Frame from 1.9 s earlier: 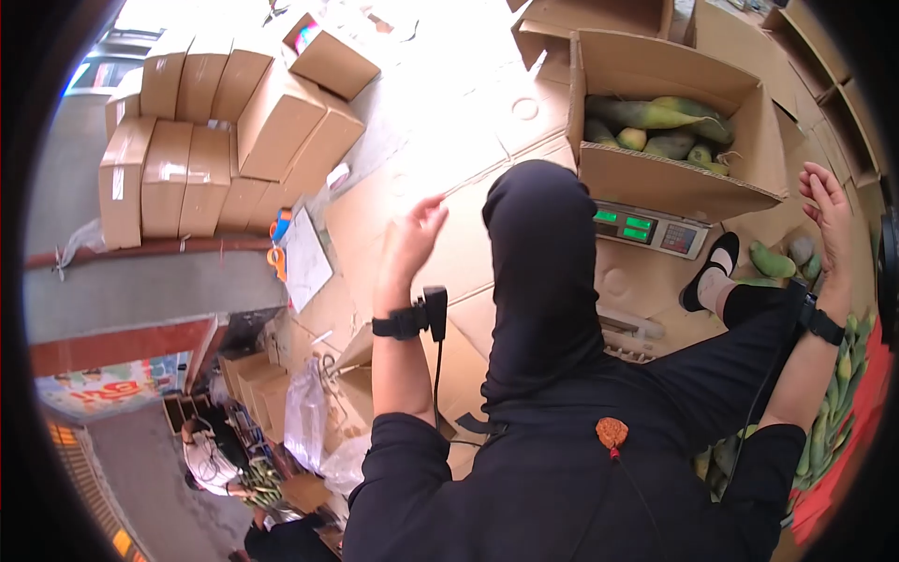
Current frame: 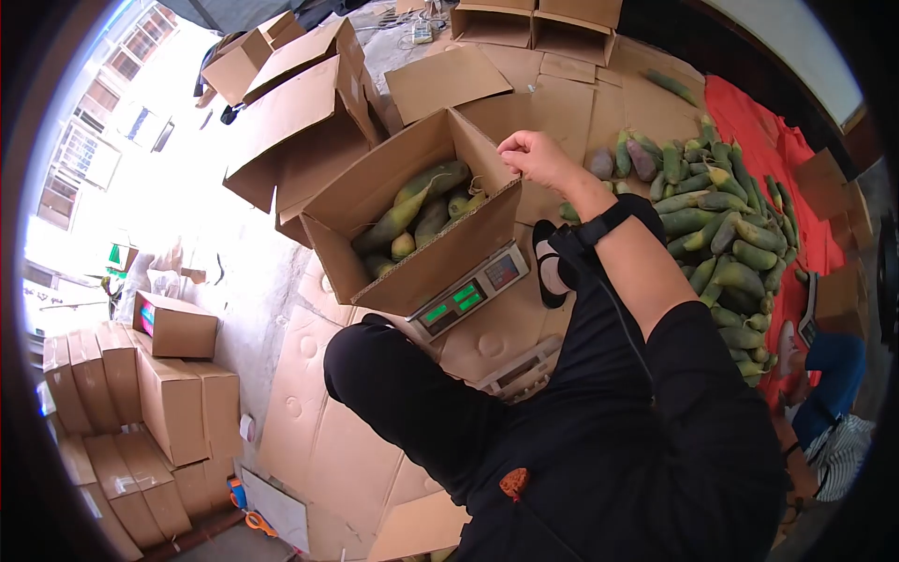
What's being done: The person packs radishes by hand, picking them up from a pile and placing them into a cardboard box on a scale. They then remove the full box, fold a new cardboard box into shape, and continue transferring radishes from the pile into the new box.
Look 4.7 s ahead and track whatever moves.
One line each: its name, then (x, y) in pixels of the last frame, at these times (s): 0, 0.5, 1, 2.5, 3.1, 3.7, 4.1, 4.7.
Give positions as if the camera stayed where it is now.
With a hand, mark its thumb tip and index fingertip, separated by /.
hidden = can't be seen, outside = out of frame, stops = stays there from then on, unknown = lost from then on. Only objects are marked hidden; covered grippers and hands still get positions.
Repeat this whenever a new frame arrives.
cardboard box full of radishes: (414, 214) (414, 214) (413, 212) (307, 450) (366, 489) (365, 473) hidden hidden

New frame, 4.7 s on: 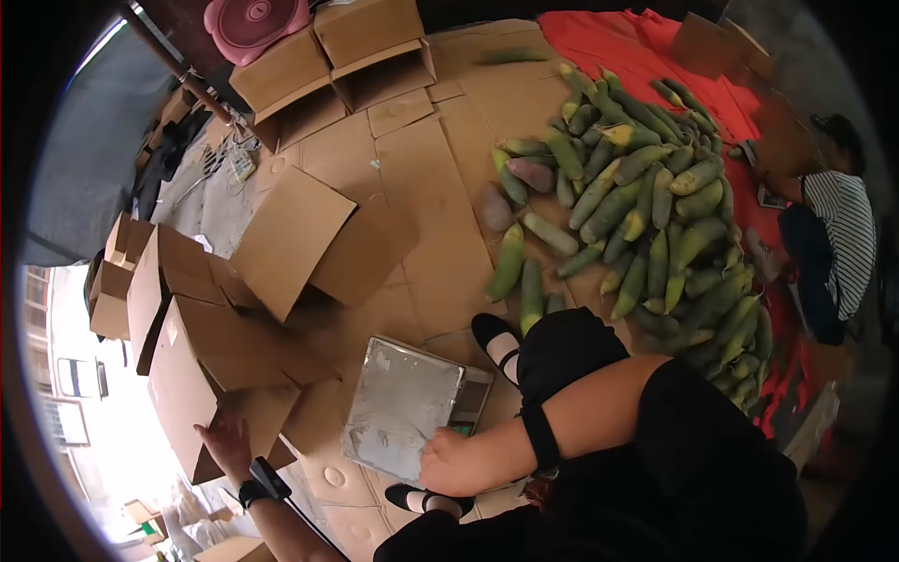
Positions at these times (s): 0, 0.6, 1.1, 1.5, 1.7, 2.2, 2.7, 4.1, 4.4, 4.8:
open brown cardboard box: (218, 379) (236, 399) (279, 424) (339, 434) (348, 438) (356, 434) (352, 437) stops
left hand: (195, 425)/(212, 408) (212, 460)/(220, 443) (311, 522)/(311, 518) (401, 522)/(391, 521) (407, 543)/(392, 526) (444, 548)/(404, 526) (424, 521)/(396, 499) (419, 527)/(406, 512) (412, 530)/(402, 519) (411, 527)/(402, 520)
right hand: (452, 480)/(450, 476) (449, 480)/(449, 475) (460, 491)/(442, 486) (461, 489)/(440, 481) (461, 485)/(443, 478) (461, 487)/(443, 478) (464, 481)/(445, 471) (687, 334)/(687, 334) (697, 317)/(705, 315) (691, 309)/(702, 312)

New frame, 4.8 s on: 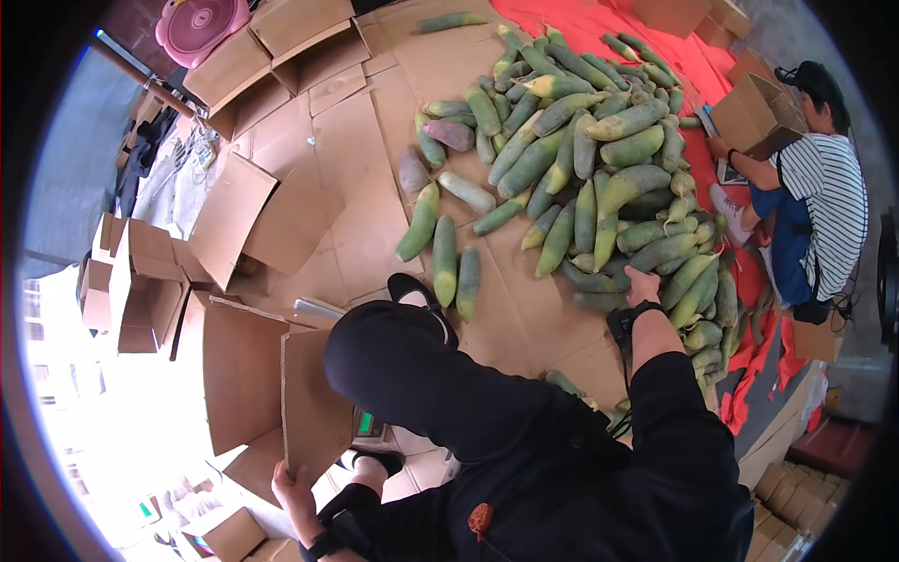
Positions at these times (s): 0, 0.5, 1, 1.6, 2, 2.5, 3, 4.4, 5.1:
open brown cardboard box: (277, 393) (278, 390) (272, 398) (267, 409) (266, 408) (261, 394) (261, 395) (276, 391) (273, 393)
long dark green radish: (663, 250) (661, 254) (624, 248) (273, 196) (229, 425) hidden hidden hidden hidden
right hand: (625, 266)/(644, 271) (621, 263)/(639, 272) (595, 262)/(605, 260) (328, 280)/(305, 222) (248, 378)/(234, 375) (286, 414)/(279, 405) (271, 407)/(267, 405) (595, 258)/(596, 261) (581, 263)/(576, 272)

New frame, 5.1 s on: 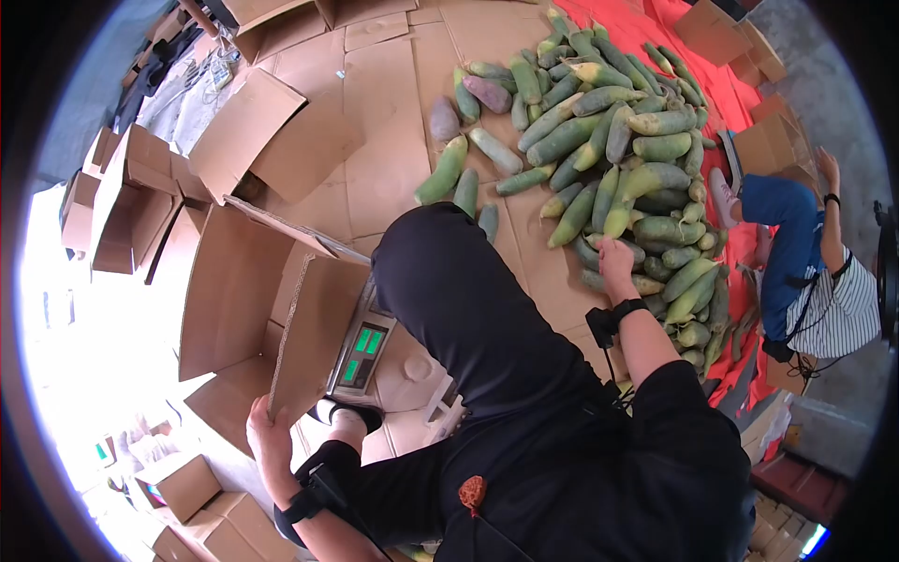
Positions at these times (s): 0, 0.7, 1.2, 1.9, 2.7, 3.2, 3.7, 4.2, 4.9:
open brown cardboard box: (267, 320) (260, 322) (253, 329) (259, 324) (266, 326) (266, 312) (241, 329) (239, 343) (239, 354)
curved green radish with yellow tip: (642, 184) (440, 130) (222, 347) hidden hidden hidden (302, 318) stops
slender green radish: (625, 292) (625, 292) (625, 292) (625, 292) (607, 281) (590, 265) hidden hidden (124, 443)
right hand: (605, 238)/(598, 245) (466, 118)/(464, 150) (189, 329)/(212, 342) (209, 376)/(210, 370) (619, 272)/(622, 270) (604, 283)/(604, 277) (580, 266)/(582, 264) (591, 253)/(578, 251) (233, 234)/(242, 208)

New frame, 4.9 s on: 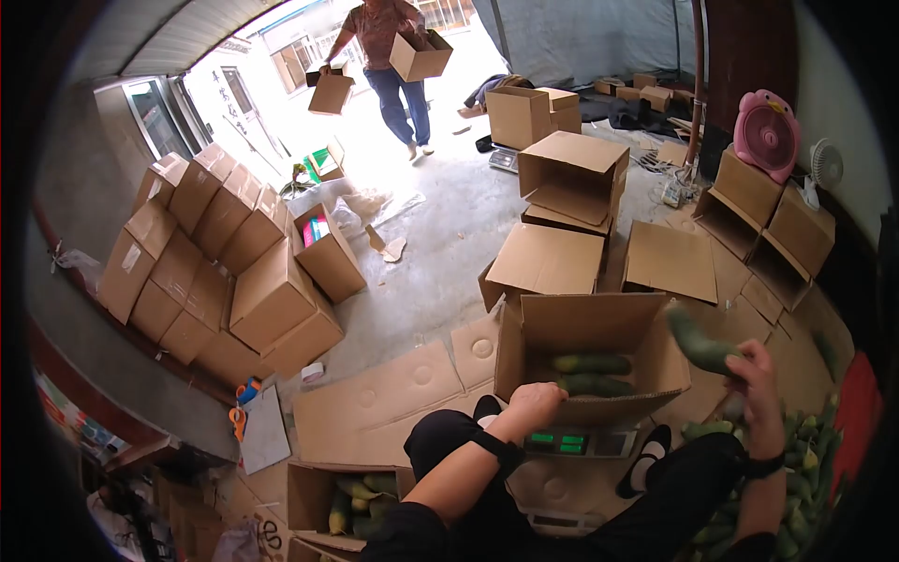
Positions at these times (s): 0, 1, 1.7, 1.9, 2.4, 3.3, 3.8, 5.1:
open brown cardboard box: (590, 358) (594, 353) (588, 354) (586, 357) (586, 360) (589, 357) (604, 355) (607, 351)
left hand: (553, 407)/(560, 402) (555, 409)/(562, 404) (552, 410)/(561, 406) (565, 398)/(572, 373) (424, 252)/(391, 221) (545, 416)/(549, 394) (543, 411)/(552, 391) (547, 402)/(552, 389)
right hand: (732, 360)/(737, 356) (630, 398)/(631, 386) (630, 399)/(629, 389) (629, 397)/(629, 387) (630, 396)/(630, 387) (707, 357)/(703, 341) (718, 460)/(718, 457) (660, 500)/(655, 497)

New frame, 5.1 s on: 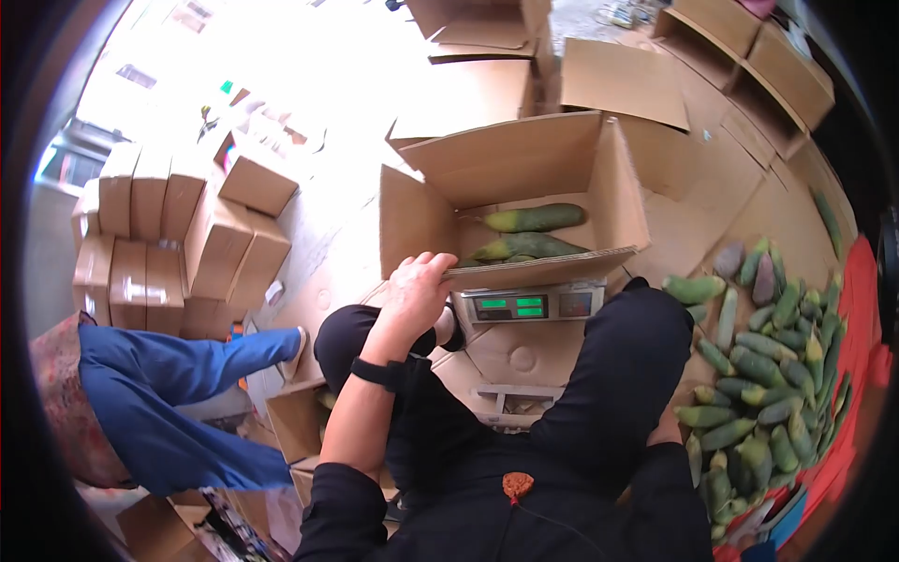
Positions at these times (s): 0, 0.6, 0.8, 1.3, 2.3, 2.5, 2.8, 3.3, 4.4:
open brown cardboard box: (513, 204) (519, 211) (507, 211) (477, 219) (529, 213) (537, 211) (529, 202) (506, 201) (482, 212)
thick green radish: hidden (696, 340) (724, 308) (592, 204) (506, 249) stops
left hand: (447, 282)/(451, 263) (443, 282)/(450, 273) (438, 283)/(447, 277) (434, 286)/(445, 275) (443, 281)/(450, 275) (446, 280)/(452, 274) (446, 279)/(451, 272) (440, 278)/(449, 272) (435, 288)/(444, 281)
right hand: (642, 375)/(638, 370) (682, 370)/(682, 361) (713, 344)/(720, 326) (591, 225)/(591, 206) (712, 321)/(711, 318) (684, 356)/(682, 359) (665, 345)/(665, 351) (656, 340)/(635, 332) (674, 247)/(676, 185)

